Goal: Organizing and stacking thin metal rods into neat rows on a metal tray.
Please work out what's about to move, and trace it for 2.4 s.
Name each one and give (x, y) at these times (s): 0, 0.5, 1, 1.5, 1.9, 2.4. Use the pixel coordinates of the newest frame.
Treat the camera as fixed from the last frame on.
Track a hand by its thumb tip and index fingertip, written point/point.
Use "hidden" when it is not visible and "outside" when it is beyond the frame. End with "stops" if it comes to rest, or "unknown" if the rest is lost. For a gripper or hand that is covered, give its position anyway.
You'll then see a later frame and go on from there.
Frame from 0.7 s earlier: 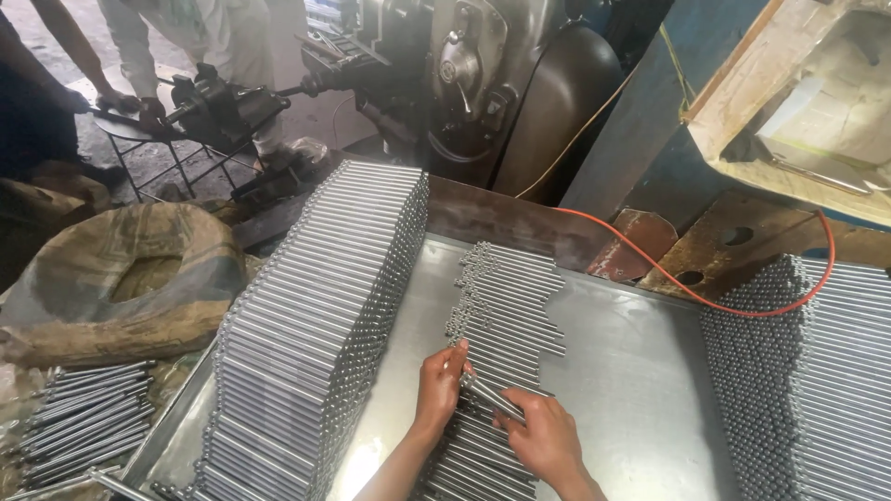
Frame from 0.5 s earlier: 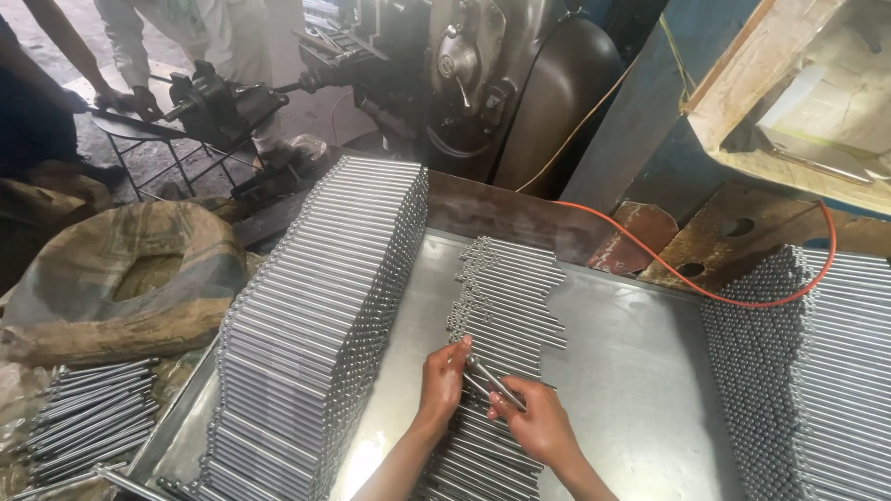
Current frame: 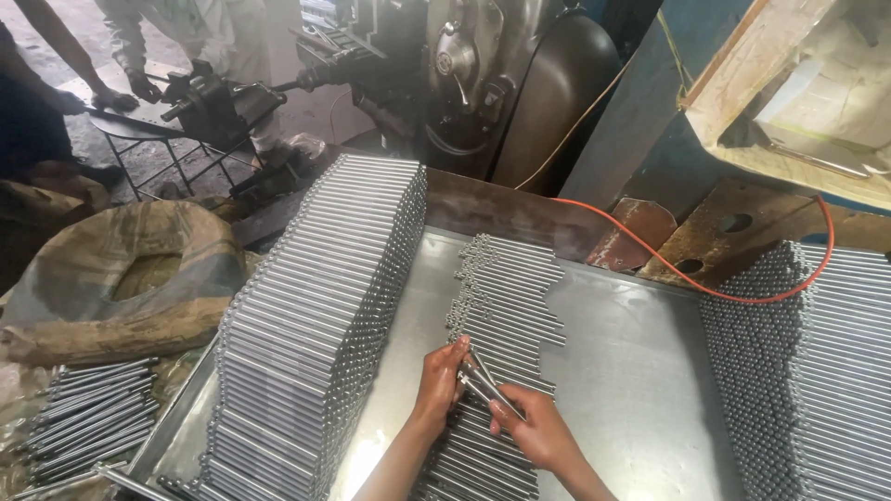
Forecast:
left hand: (466, 335)/(468, 366) (444, 329)/(460, 350) (461, 336)/(477, 367) (425, 322)/(451, 335) (440, 315)/(462, 326) (445, 320)/(466, 330)
right hand: (487, 398)/(490, 425) (504, 389)/(494, 366) (494, 395)/(481, 374) (515, 397)/(496, 361) (511, 374)/(500, 339) (545, 348)/(550, 314)

